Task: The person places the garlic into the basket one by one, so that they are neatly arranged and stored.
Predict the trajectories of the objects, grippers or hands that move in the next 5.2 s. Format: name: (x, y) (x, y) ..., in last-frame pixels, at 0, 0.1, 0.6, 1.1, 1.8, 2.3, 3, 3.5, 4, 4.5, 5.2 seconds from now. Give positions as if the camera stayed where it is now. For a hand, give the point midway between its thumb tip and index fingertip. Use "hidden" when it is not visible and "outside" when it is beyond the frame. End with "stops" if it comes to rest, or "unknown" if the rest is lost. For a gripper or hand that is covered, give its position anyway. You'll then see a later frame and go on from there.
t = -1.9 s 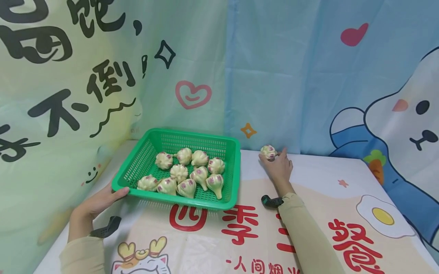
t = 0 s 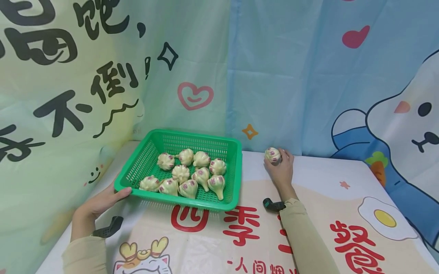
white garlic bulb with purple streaks: (272, 155) (273, 155) (274, 156) (276, 156) (278, 155) (277, 154) (276, 152) (274, 148) (268, 145) (260, 145) (253, 145)
right hand: (276, 154) (276, 153) (277, 154) (279, 154) (281, 153) (281, 152) (280, 150) (278, 148) (272, 144) (264, 145) (257, 144)

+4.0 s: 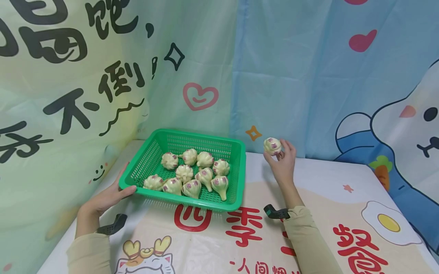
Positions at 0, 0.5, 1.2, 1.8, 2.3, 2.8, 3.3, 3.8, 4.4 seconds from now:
white garlic bulb with purple streaks: (272, 146) (264, 147) (257, 146) (250, 147) (246, 148) (238, 143) (216, 138) (199, 136) (195, 144)
right hand: (276, 145) (268, 146) (261, 145) (255, 146) (251, 146) (242, 141) (221, 137) (204, 136) (200, 144)

